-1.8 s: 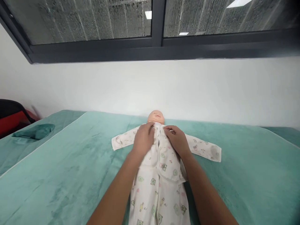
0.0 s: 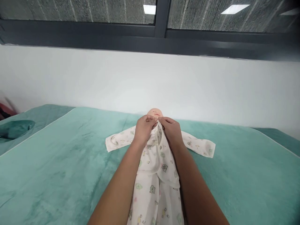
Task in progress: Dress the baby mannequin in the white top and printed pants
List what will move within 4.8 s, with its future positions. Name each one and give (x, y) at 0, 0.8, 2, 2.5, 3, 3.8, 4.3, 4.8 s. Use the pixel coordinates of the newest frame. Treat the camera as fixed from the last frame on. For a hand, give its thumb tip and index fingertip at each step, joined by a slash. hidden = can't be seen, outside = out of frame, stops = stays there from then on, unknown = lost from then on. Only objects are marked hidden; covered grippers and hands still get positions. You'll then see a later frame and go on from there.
left hand: (158, 120)/(157, 121) (157, 122)/(154, 117) (157, 123)/(159, 123) (156, 122)/(157, 125) (156, 122)/(161, 122) (153, 132)/(157, 131) (155, 133)/(156, 133) (157, 131)/(158, 134)
right hand: (160, 119)/(158, 121) (154, 127)/(157, 120) (163, 122)/(163, 119) (161, 123)/(160, 124) (162, 122)/(161, 123) (159, 124)/(157, 124) (161, 128)/(162, 131) (163, 133)/(160, 133)

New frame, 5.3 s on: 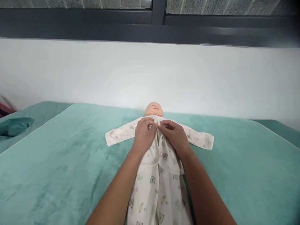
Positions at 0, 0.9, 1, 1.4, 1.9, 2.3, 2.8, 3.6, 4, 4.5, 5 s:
left hand: (155, 124)/(157, 127) (157, 126)/(157, 130) (157, 126)/(157, 130) (152, 127)/(159, 124) (150, 128)/(156, 121) (152, 128)/(158, 120) (150, 134)/(153, 134) (153, 138)/(154, 140) (158, 140)/(158, 142) (160, 141)/(159, 141) (161, 143)/(159, 140)
right hand: (160, 127)/(159, 125) (160, 127)/(159, 128) (160, 127)/(159, 128) (162, 125)/(162, 127) (165, 124)/(159, 122) (160, 124)/(154, 121) (160, 130)/(169, 138) (160, 144)/(162, 148) (162, 141)/(161, 141) (162, 145)/(161, 142) (160, 149)/(158, 143)

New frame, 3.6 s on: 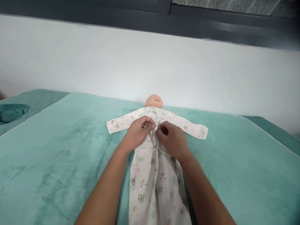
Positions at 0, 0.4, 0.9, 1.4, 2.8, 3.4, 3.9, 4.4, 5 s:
left hand: (155, 125)/(155, 127) (159, 126)/(159, 128) (161, 126)/(160, 128) (161, 129)/(160, 127) (131, 156)/(133, 159) (111, 134)/(109, 126) (105, 130)/(106, 122) (135, 159)/(134, 149) (137, 162)/(138, 155)
right hand: (160, 131)/(162, 134) (163, 127)/(161, 128) (162, 130)/(161, 128) (160, 135)/(158, 130) (170, 123)/(168, 125) (200, 131)/(206, 128) (206, 127)/(208, 124) (177, 163)/(175, 152) (188, 175)/(184, 169)

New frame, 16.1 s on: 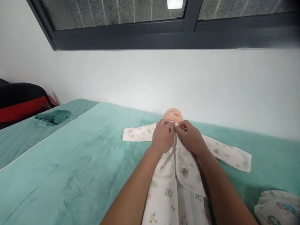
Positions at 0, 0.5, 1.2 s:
right hand: (176, 127)/(178, 130) (178, 127)/(179, 130) (183, 125)/(183, 128)

